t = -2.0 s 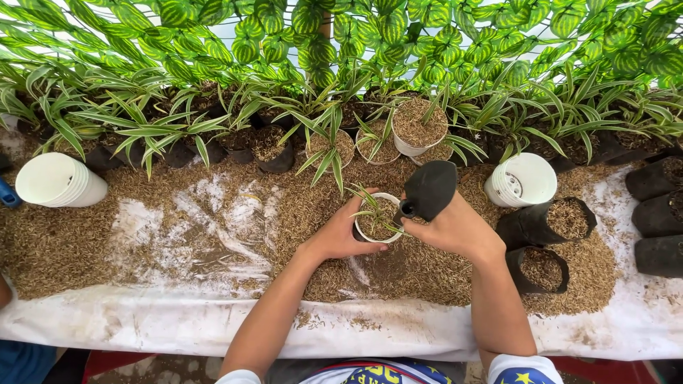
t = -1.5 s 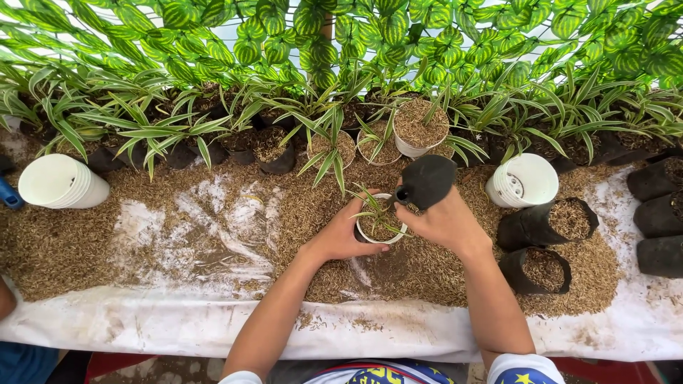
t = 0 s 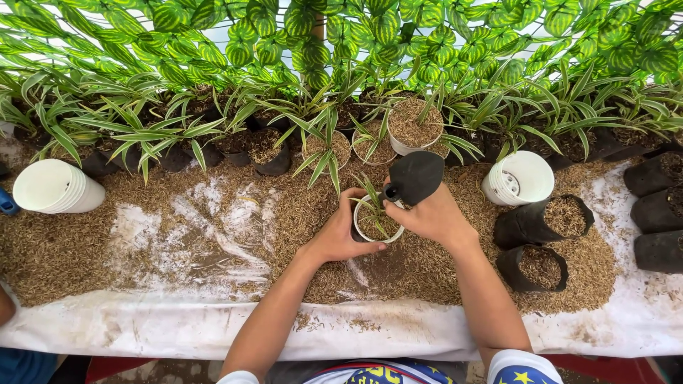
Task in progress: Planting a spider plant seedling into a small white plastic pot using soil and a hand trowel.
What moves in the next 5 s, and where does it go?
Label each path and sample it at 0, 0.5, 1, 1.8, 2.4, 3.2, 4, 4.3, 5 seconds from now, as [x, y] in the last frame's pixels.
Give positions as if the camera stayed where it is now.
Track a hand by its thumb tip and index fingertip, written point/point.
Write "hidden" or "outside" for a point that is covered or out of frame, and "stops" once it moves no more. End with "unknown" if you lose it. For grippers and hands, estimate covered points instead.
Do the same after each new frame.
black hand trowel: [409, 183] [413, 182] [412, 178] [416, 176] [407, 173] [411, 174] [416, 171] [411, 179] [406, 177]
right hand: [379, 193]/[399, 203] [383, 191]/[391, 193] [380, 192]/[393, 196] [381, 185]/[390, 193] [377, 185]/[392, 196] [381, 194]/[399, 195] [382, 187]/[391, 185] [380, 191]/[386, 192] [375, 198]/[393, 196]

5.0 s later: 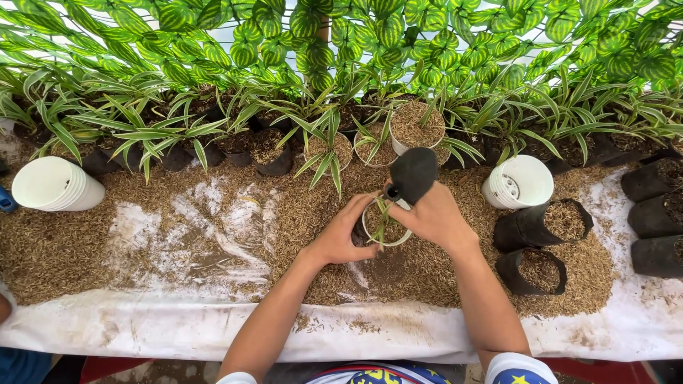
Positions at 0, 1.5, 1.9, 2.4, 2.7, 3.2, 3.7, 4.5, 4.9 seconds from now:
black hand trowel: [408, 179] [396, 198] [398, 194] [442, 184] [443, 185] [445, 183] [446, 181] [437, 182] [415, 185]
left hand: [384, 252]/[381, 194] [391, 252]/[382, 203] [392, 251]/[382, 202] [390, 258]/[383, 197] [386, 258]/[386, 192] [383, 265]/[386, 204] [388, 255]/[377, 193] [393, 249]/[374, 179] [394, 251]/[379, 193]
right hand: [377, 200]/[394, 198] [367, 215]/[395, 225] [367, 216]/[388, 220] [411, 202]/[436, 206] [404, 198]/[438, 209] [409, 198]/[440, 209] [408, 191]/[434, 203] [396, 194]/[413, 203] [387, 201]/[412, 211]

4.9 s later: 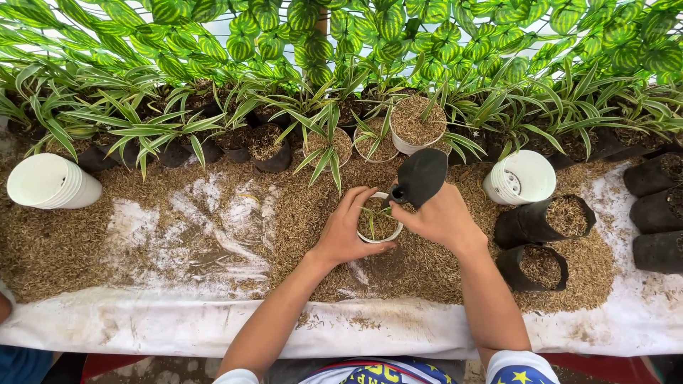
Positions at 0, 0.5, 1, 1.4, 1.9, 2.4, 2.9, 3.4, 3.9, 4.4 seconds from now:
black hand trowel: [415, 181] [417, 182] [450, 194] [421, 200] [409, 191] [431, 196] [433, 196] [440, 185] [459, 166] [426, 164]
left hand: [395, 248]/[379, 190] [388, 249]/[384, 196] [385, 234]/[387, 212] [386, 235]/[388, 217] [386, 232]/[385, 219] [389, 235]/[384, 222] [387, 235]/[383, 221] [386, 235]/[383, 221] [386, 234]/[383, 220] [385, 235]/[386, 214]
right hand: [387, 198]/[413, 207] [392, 201]/[413, 210] [478, 212]/[480, 207] [438, 216]/[439, 213] [424, 208]/[421, 201] [460, 205]/[453, 190] [459, 205]/[453, 190] [470, 195]/[461, 173] [413, 195]/[412, 178] [393, 191]/[400, 194]

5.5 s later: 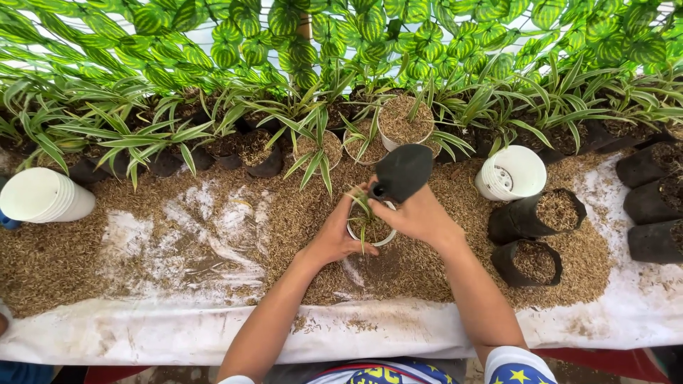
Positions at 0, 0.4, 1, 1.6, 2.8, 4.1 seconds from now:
black hand trowel: [398, 177] [413, 180] [422, 189] [414, 182] [377, 209] [423, 190]
small white pot with spider plant seedling: [371, 221] [372, 221] [371, 221] [371, 221] [389, 265] [371, 223]
left hand: [385, 259]/[368, 184] [383, 255]/[373, 192] [380, 255]/[375, 203] [381, 255]/[373, 197] [376, 294]/[403, 237] [380, 256]/[368, 192]
right hand: [363, 196]/[372, 205] [385, 199]/[393, 208] [397, 212]/[401, 211] [390, 206]/[399, 198] [400, 219]/[398, 213] [452, 199]/[444, 183]

